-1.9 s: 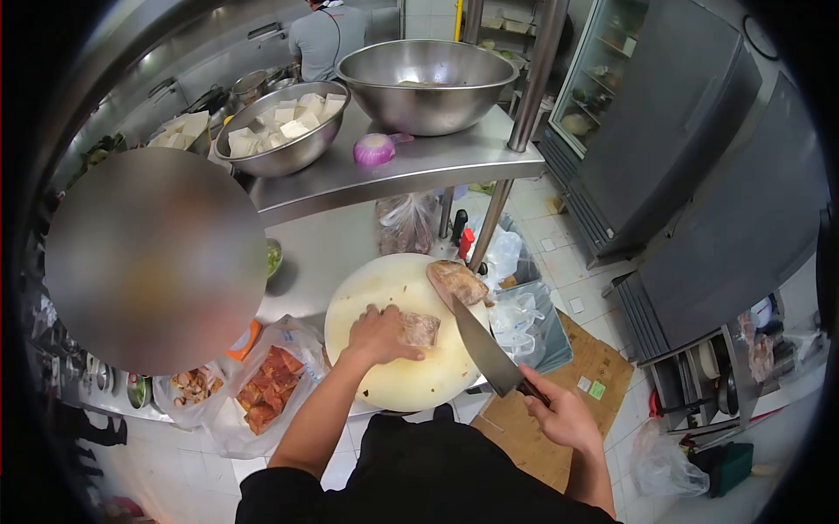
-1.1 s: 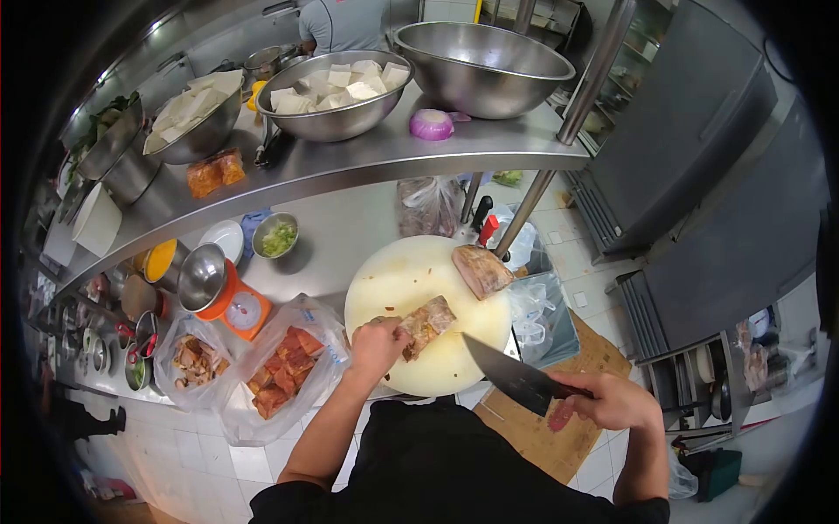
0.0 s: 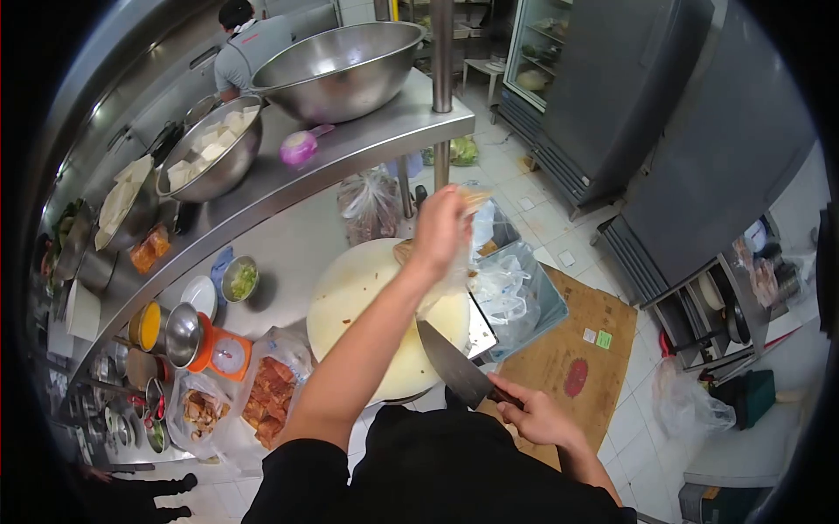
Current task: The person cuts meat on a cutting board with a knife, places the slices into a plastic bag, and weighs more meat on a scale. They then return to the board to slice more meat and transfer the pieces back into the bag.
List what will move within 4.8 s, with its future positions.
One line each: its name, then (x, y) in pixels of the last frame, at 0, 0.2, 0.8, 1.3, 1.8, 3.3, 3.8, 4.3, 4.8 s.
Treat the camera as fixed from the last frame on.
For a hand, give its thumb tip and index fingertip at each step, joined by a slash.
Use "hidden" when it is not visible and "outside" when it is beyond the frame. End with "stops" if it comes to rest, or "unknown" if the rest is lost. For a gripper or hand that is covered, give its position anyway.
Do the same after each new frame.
large kitchen knife: (458, 368) (487, 356) (454, 343) (398, 342) (365, 341) (396, 325) (395, 332) (431, 350) (441, 353)
rectangular block of pork belly: (363, 335) (362, 334) (359, 332) (353, 340) (357, 343) (358, 360) (360, 344) (364, 351) (366, 352)
clear plastic wrap: (469, 217) (509, 208) hidden hidden hidden hidden hidden hidden hidden
left hand: (461, 193)/(468, 205) (502, 188)/(505, 194) (351, 315)/(349, 315) (362, 360)/(357, 319) (374, 354)/(362, 326) (345, 359)/(347, 321) (381, 355)/(367, 328) (366, 341)/(366, 337) (409, 294)/(407, 288)
right hand: (500, 405)/(492, 373) (526, 397)/(518, 364) (502, 382)/(492, 349) (447, 374)/(430, 340) (418, 371)/(395, 339) (440, 357)/(423, 325) (441, 363)/(422, 330) (470, 388)/(462, 354) (476, 392)/(470, 358)

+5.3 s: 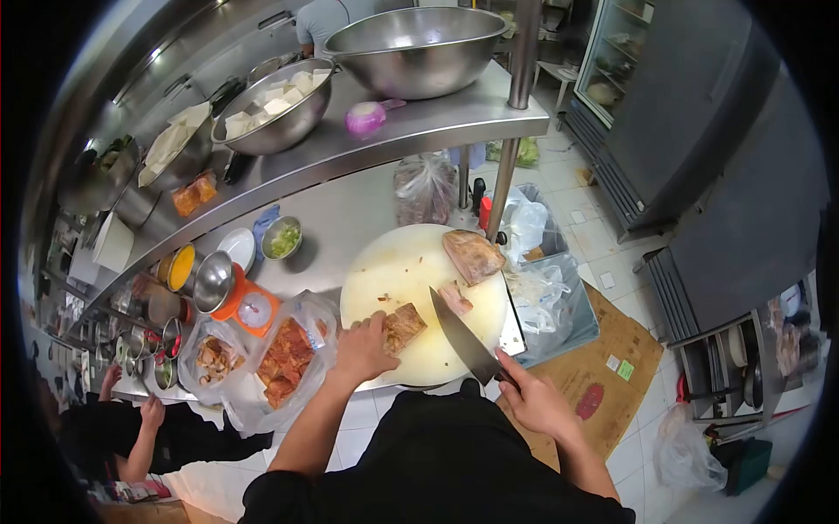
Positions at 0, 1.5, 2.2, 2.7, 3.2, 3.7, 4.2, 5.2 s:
large kitchen knife: (467, 342) (400, 303) (429, 290) (421, 322) (413, 320) (394, 293) (423, 312) (416, 318)
rectangular block of pork belly: (400, 327) (407, 325) (403, 341) (409, 335) (409, 334) (411, 334) (408, 329) (203, 263)
left hand: (399, 355)/(384, 311) (407, 317)/(395, 300) (397, 345)/(376, 329) (414, 340)/(409, 315) (415, 342)/(411, 318) (417, 341)/(412, 317) (416, 338)/(407, 314) (215, 262)/(206, 262)
right hand: (502, 383)/(500, 346) (434, 318)/(417, 294) (470, 335)/(455, 298) (475, 369)/(453, 329) (461, 354)/(437, 311) (443, 349)/(429, 313) (462, 355)/(453, 318) (447, 366)/(438, 325)

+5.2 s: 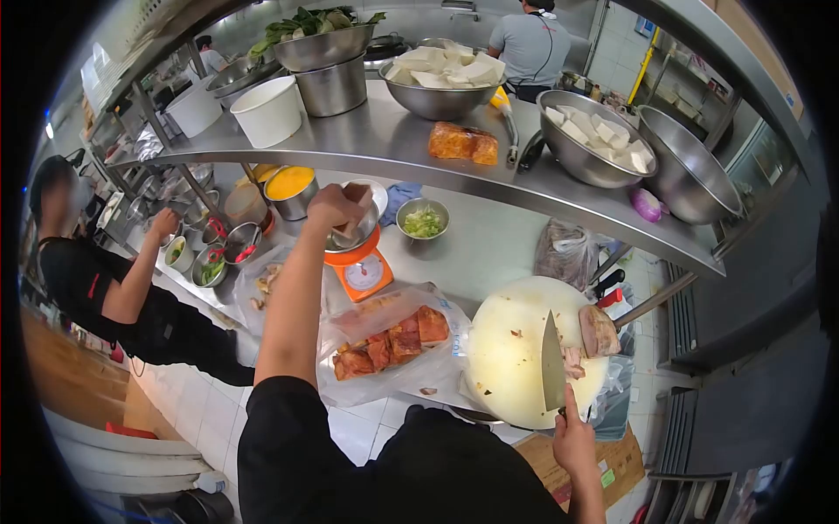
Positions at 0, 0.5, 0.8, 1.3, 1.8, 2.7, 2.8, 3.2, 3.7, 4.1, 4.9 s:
large kitchen knife: (553, 368) (553, 366) (553, 366) (554, 366) (555, 366) (587, 427) (582, 420) (560, 388) (451, 304) (498, 339) (563, 399)
rectangular block of pork belly: (354, 200) (352, 227) (352, 224) (363, 224) (373, 345) stops
handful of pork trimmings: (573, 362) (573, 362) (573, 362) (573, 362) (573, 362) (559, 369) (554, 372) (541, 346) (328, 272) (282, 290) (282, 290)
left hand: (368, 207)/(349, 199) (364, 221)/(338, 224) (365, 224)/(339, 204) (367, 218)/(348, 204) (379, 329)/(357, 321) (574, 380)/(574, 352) (567, 383)/(570, 354) (565, 351)/(557, 330) (299, 250)/(314, 246) (246, 266)/(255, 268) (604, 349)/(615, 307)
right hand: (558, 418)/(571, 382) (555, 417)/(571, 383) (554, 418)/(572, 383) (560, 419)/(574, 384) (567, 418)/(574, 383) (604, 461)/(602, 440) (602, 453)/(599, 431) (568, 409)/(569, 380) (504, 380)/(500, 332) (525, 390)/(531, 359) (577, 436)/(581, 411)

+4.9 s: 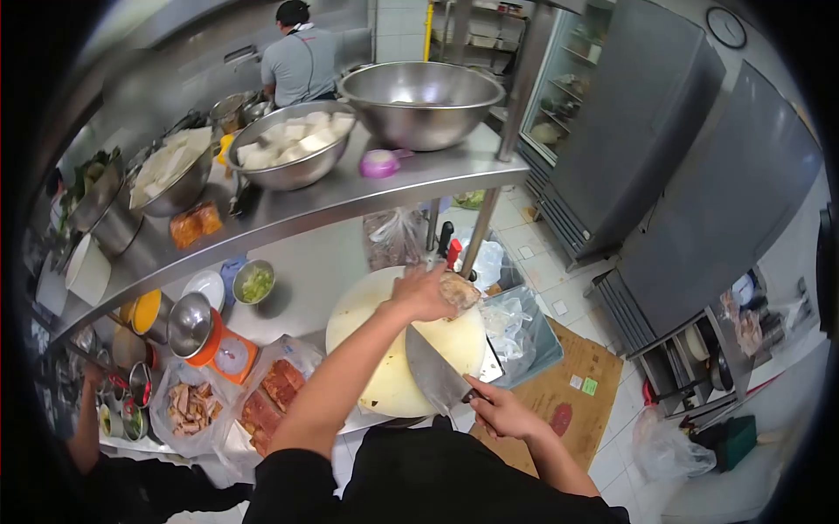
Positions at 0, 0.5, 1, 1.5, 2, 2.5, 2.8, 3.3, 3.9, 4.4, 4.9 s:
large kitchen knife: (437, 373) (539, 335) (443, 314) (492, 395) (484, 374) (532, 382) (534, 375) (452, 336) (414, 353) (390, 334) (395, 338)
wedge-shaped chunk of pork belly: (454, 292) (407, 306) (416, 335) (414, 342) (430, 366) (430, 366) (432, 363) (390, 352) stops
clear plastic wrap: (454, 292) (393, 306) (407, 334) (406, 342) (384, 320) (493, 264) (493, 264) (493, 264) hidden hidden hidden
left hand: (451, 307)/(442, 262) (419, 324)/(400, 291) (419, 353)/(397, 325) (397, 348)/(390, 337) (392, 302)/(396, 307) (514, 245)/(503, 247) (428, 364)/(461, 336) (388, 347)/(369, 356) (394, 353)/(388, 331) stops
right hand: (472, 398)/(465, 373) (564, 365)/(560, 343) (485, 355)/(470, 321) (539, 412)/(523, 387) (520, 407)/(509, 380) (560, 419)/(556, 393) (562, 409)/(558, 383) (495, 371)/(485, 342) (457, 382)/(442, 352) (420, 349)/(410, 325) (429, 383)/(417, 349)

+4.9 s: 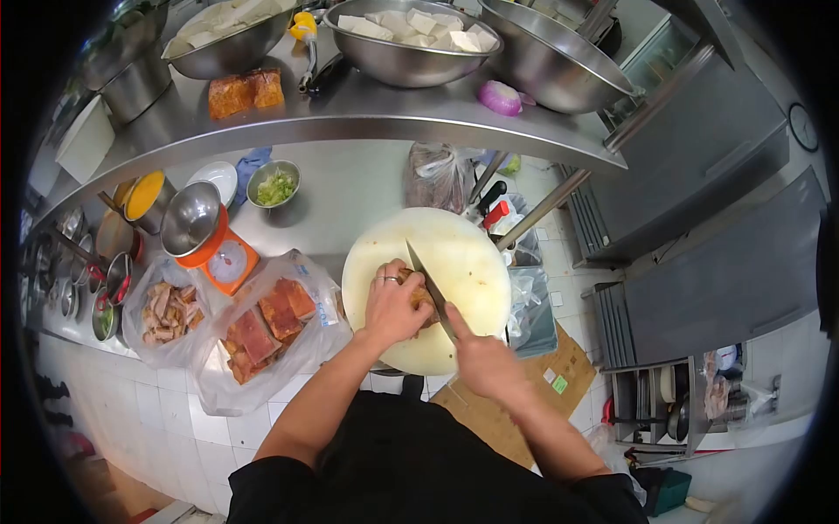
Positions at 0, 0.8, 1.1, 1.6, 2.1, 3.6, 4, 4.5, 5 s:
large kitchen knife: (431, 288) (469, 292) (469, 306) (434, 272) (453, 300) (470, 311) (467, 305) (473, 308) (453, 291)
wedge-shaped chunk of pork belly: (418, 300) (426, 303) (429, 303) (431, 304) (428, 305) (423, 306) (417, 286) (434, 318) (435, 317)
left hand: (423, 302)/(418, 278) (410, 322)/(424, 277) (421, 320)/(434, 287) (425, 322)/(433, 287) (420, 321)/(424, 283) (412, 319)/(403, 281) (427, 313)/(426, 276) (428, 312)/(424, 291) (430, 313)/(425, 290)
right hand: (454, 346)/(451, 307) (505, 342)/(497, 304) (514, 350)/(496, 308) (465, 342)/(459, 304) (471, 350)/(474, 306) (504, 353)/(495, 315) (498, 351)/(492, 313) (514, 358)/(499, 317) (486, 321)/(470, 289)

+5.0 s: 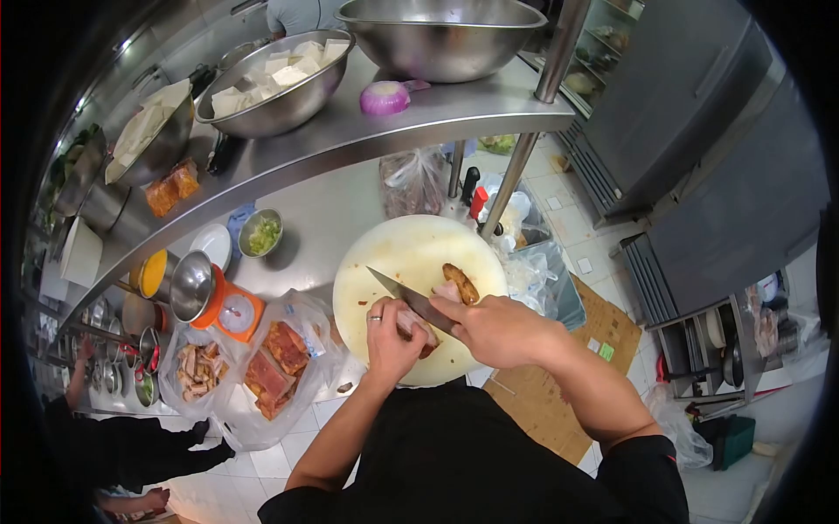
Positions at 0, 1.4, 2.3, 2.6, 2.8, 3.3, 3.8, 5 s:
large kitchen knife: (416, 303) (423, 315) (427, 324) (410, 309) (394, 296) (397, 303) (414, 301) (414, 299)
wedge-shaped chunk of pork belly: (414, 329) (394, 333) (406, 329) (404, 324) (400, 322) (400, 329) (406, 344) (198, 287)
left hand: (414, 324)/(403, 303) (405, 348)/(384, 312) (408, 326)/(400, 305) (408, 325)/(401, 305) (407, 324)/(399, 304) (404, 331)/(389, 313) (396, 340)/(388, 306) (203, 289)/(188, 277)
right hand: (457, 326)/(436, 296) (465, 351)/(449, 312) (481, 356)/(452, 320) (448, 331)/(423, 291) (446, 356)/(430, 318) (443, 344)/(425, 308) (456, 333)/(439, 295) (450, 346)/(443, 305)

